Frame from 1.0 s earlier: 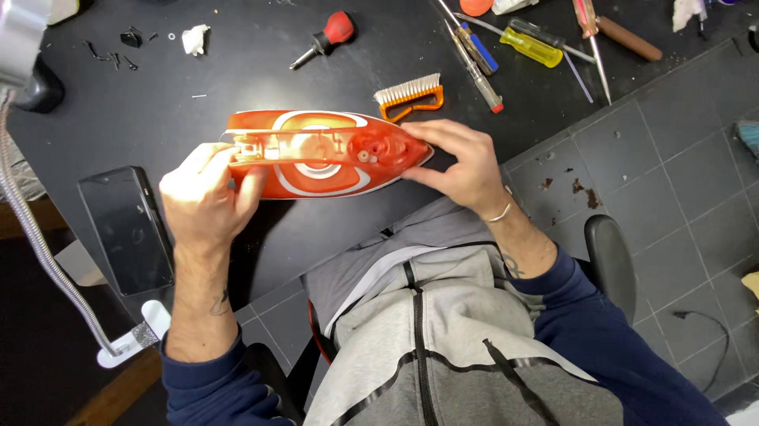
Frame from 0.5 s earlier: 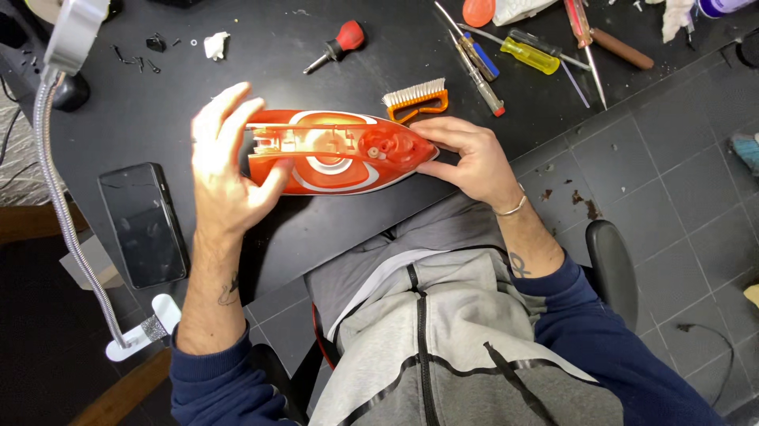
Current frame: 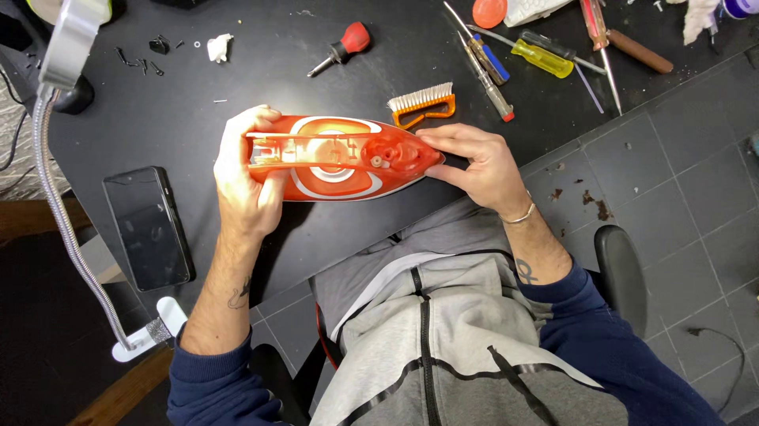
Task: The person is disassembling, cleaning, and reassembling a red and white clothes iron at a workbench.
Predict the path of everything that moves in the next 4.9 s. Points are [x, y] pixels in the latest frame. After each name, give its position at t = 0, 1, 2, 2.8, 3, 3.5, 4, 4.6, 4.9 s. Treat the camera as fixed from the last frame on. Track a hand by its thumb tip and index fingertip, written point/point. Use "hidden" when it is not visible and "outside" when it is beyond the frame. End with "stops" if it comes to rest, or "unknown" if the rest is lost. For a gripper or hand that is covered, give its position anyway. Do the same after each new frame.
left hand: [292, 150]/[270, 128] [295, 151]/[271, 131] [278, 141]/[251, 121] [290, 149]/[270, 133] [290, 149]/[271, 131] [295, 147]/[272, 116] [296, 147]/[274, 113] [294, 155]/[271, 107] [296, 154]/[274, 116]
right hand: [422, 171]/[420, 138] [425, 162]/[426, 133] [438, 145]/[438, 119] [430, 161]/[429, 139] [430, 159]/[428, 139] [430, 160]/[428, 140] [425, 167]/[426, 141] stops

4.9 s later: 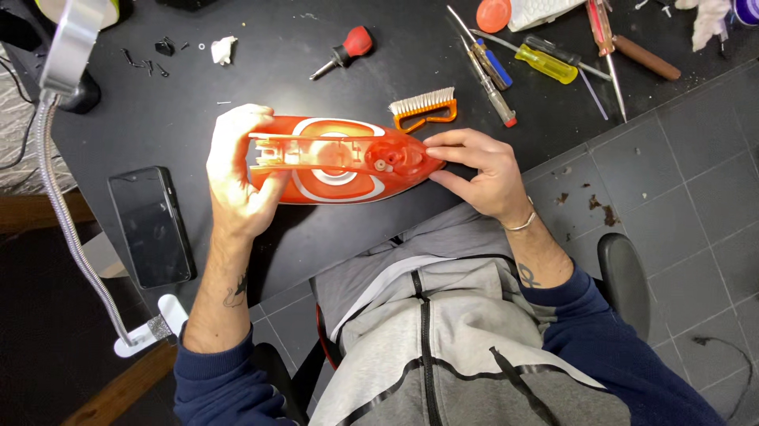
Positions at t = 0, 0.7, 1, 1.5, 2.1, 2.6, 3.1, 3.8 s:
left hand: [294, 158]/[273, 120] [290, 164]/[261, 108] [296, 169]/[243, 114] [282, 219]/[198, 86] [302, 214]/[268, 112] [302, 212]/[266, 107] [301, 210]/[262, 105] [304, 212]/[270, 111]
right hand: [427, 172]/[426, 152] [420, 172]/[420, 147] stops

